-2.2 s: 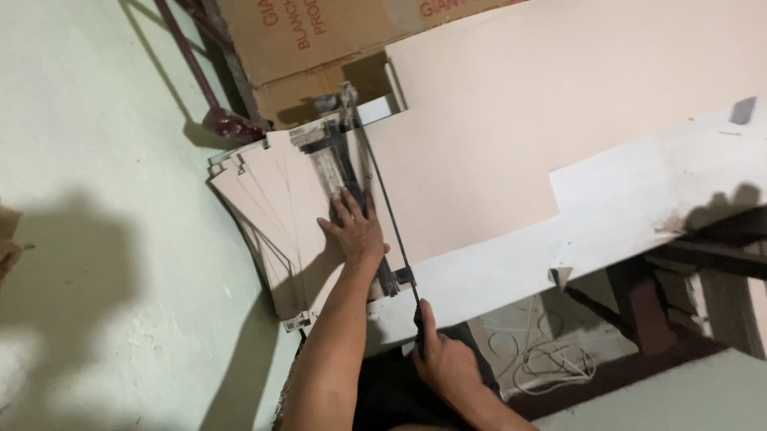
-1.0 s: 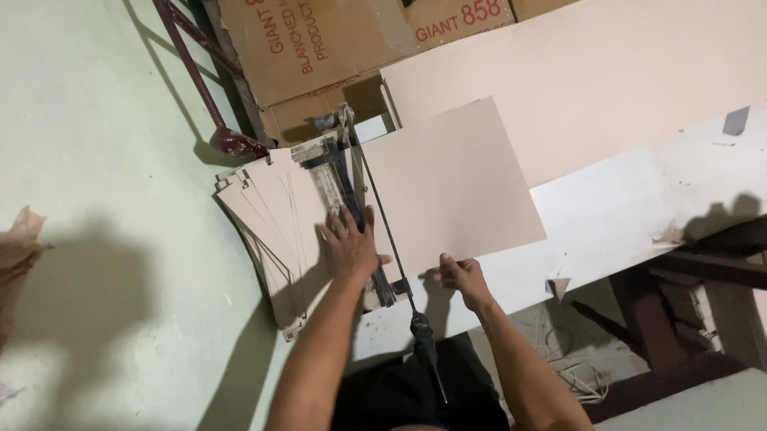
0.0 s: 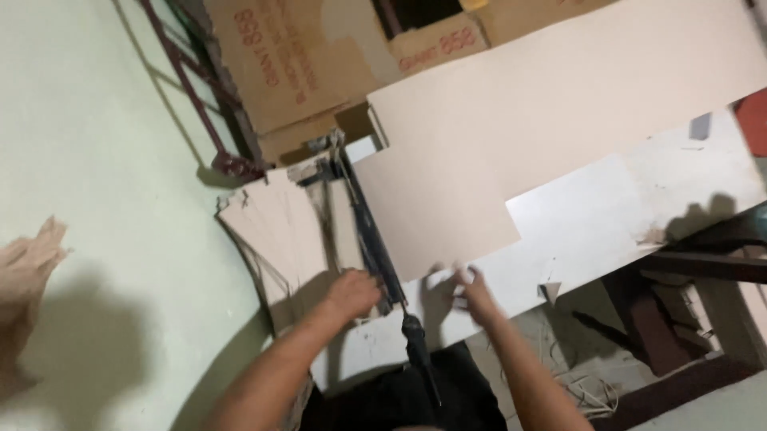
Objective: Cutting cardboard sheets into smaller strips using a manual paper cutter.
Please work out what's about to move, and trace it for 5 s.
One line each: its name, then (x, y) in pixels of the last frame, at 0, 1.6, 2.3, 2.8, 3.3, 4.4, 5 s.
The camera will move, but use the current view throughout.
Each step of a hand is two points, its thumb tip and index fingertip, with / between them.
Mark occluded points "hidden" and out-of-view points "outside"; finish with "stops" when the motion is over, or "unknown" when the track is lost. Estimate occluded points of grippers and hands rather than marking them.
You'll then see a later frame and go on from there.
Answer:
short beige cardboard sheet: (434, 204) (434, 204) (413, 206) (415, 195) (415, 199) (429, 227) (401, 209)
left hand: (366, 292)/(366, 300) (374, 298)/(371, 301) (383, 273)/(357, 222) (378, 273)/(367, 222) (370, 293)/(373, 305) (361, 256)/(353, 234) (375, 270)/(357, 223)
right hand: (456, 269)/(464, 267) (448, 260)/(459, 267) (417, 273)/(423, 284) (412, 349)/(424, 310) (393, 295)/(394, 280) (439, 292)/(440, 302) (408, 275)/(409, 291)

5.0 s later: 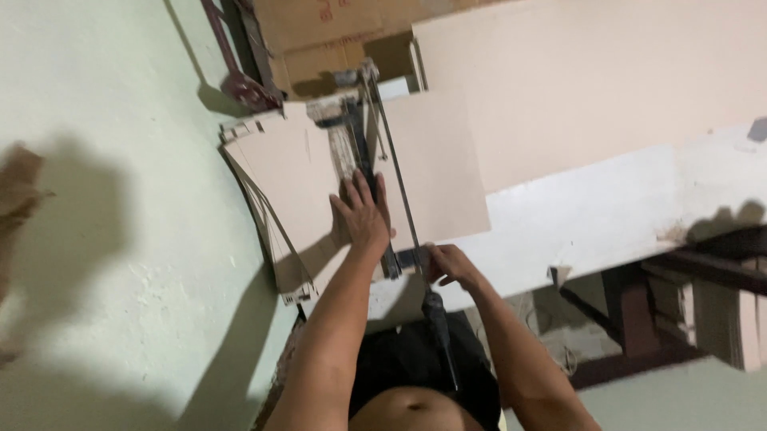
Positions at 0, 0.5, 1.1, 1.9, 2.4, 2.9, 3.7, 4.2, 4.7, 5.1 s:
paper cutter blade arm with black handle: (411, 230) (404, 213) (417, 239) (412, 230) (411, 229) (418, 234) (413, 232) (407, 223) (411, 230) (411, 230)
short beige cardboard sheet: (429, 170) (438, 163) (436, 169) (423, 175) (424, 177) (433, 176) (414, 181) (415, 178) (426, 178) (418, 173)
left hand: (391, 232)/(378, 178) (397, 231)/(379, 172) (397, 230)/(391, 187) (391, 233)/(384, 200) (396, 240)/(373, 182) (373, 200)/(397, 194) (402, 234)/(385, 186) (396, 236)/(383, 176) (384, 206)/(390, 211) (342, 264)/(348, 263)
right hand: (428, 244)/(424, 259) (419, 311)/(429, 275) (425, 337)/(439, 282) (471, 233)/(471, 208) (410, 331)/(442, 273) (436, 324)/(448, 279) (455, 237)/(452, 210) (410, 318)/(430, 279) (442, 280)/(442, 272) (423, 241)/(449, 225)

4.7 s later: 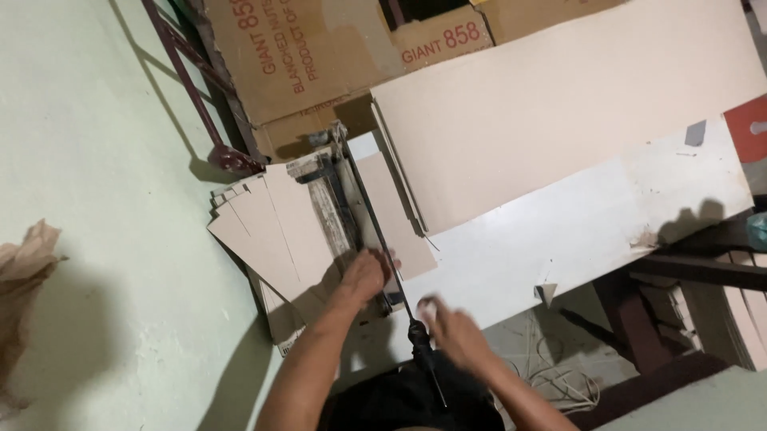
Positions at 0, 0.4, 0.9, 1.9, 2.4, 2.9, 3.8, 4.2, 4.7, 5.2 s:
short beige cardboard sheet: (398, 215) (392, 212) (393, 215) (382, 224) (389, 221) (389, 221) (374, 230) (367, 231) (368, 230) (374, 238)
left hand: (363, 246)/(369, 249) (330, 306)/(336, 305) (344, 293)/(348, 286) (377, 268)/(359, 234) (381, 271)/(357, 217) (372, 279)/(372, 281) (363, 275)/(362, 256) (374, 261)/(356, 223) (377, 260)/(358, 217) (376, 268)/(355, 223)
right hand: (419, 307)/(422, 300) (406, 275)/(428, 257) (413, 274)/(437, 250) (411, 268)/(413, 267) (407, 339)/(413, 309) (419, 290)/(424, 287) (391, 270)/(401, 267) (394, 265)/(389, 255) (400, 269)/(388, 246) (402, 307)/(411, 279)

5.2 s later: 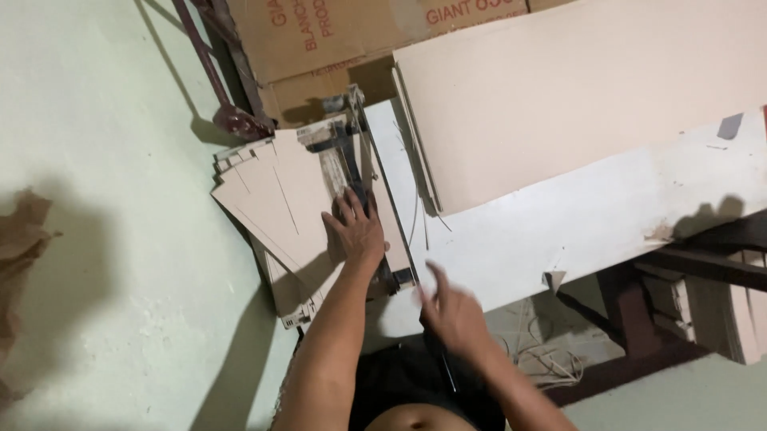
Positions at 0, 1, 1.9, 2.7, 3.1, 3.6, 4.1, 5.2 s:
short beige cardboard sheet: (387, 215) (364, 215) hidden hidden hidden hidden hidden hidden
long beige cardboard sheet: (581, 93) (581, 93) (581, 93) (611, 70) (591, 151) (572, 154) (568, 155) (581, 149)
left hand: (387, 246)/(368, 198) (385, 262)/(387, 266) (443, 215)/(432, 195) (491, 183)/(451, 170) (402, 275)/(375, 253) (399, 281)/(387, 255) (390, 245)/(370, 193) (371, 269)/(374, 271)
right hand: (416, 290)/(425, 261) (485, 333)/(488, 297) (540, 277)/(539, 266) (538, 156)/(531, 171) (514, 238)/(516, 251) (460, 249)/(455, 256) (453, 241)/(451, 258) (477, 227)/(474, 243)

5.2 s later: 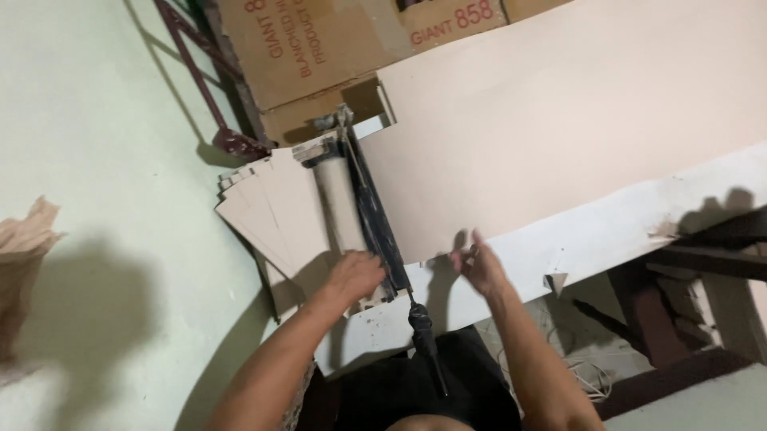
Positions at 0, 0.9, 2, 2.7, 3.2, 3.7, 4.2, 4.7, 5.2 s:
paper cutter blade arm with black handle: (397, 255) (395, 247) (399, 253) (399, 253) (391, 230) (399, 255) (399, 255) (396, 243) (402, 253)
long beige cardboard sheet: (563, 150) (550, 146) (572, 150) (558, 152) (552, 141) (563, 154) (547, 166) (544, 148) (545, 155)
left hand: (368, 278)/(371, 280) (385, 255)/(353, 204) (369, 281)/(370, 288) (386, 254)/(364, 208) (385, 255)/(364, 204) (375, 287)/(374, 290) (386, 253)/(369, 212) (387, 259)/(363, 206) (383, 230)/(377, 237)
right hand: (468, 232)/(468, 248) (415, 306)/(419, 273) (472, 233)/(490, 241) (446, 245)/(445, 266) (416, 323)/(421, 290) (466, 246)/(481, 251) (456, 252)/(453, 263) (404, 342)/(421, 294) (427, 307)/(431, 291)

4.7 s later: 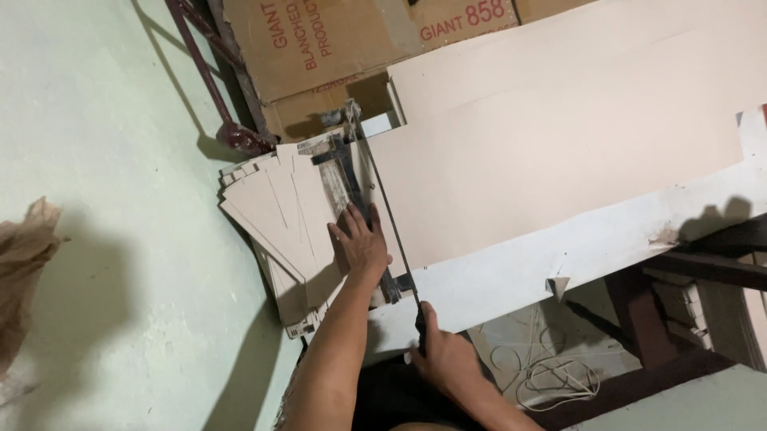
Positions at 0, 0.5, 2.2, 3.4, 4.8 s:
paper cutter blade arm with black handle: (400, 245) (410, 258) stops
long beige cardboard sheet: (557, 156) (566, 166) (566, 166) (550, 192) (541, 165)
left hand: (390, 261)/(367, 207) (388, 233)/(381, 240) (375, 223)/(390, 227) (370, 264)/(370, 252) (388, 272)/(392, 266)
right hand: (408, 347)/(426, 299) (436, 316)/(438, 297) (440, 315)/(440, 289) (484, 263)/(488, 262) (459, 266)/(460, 272)

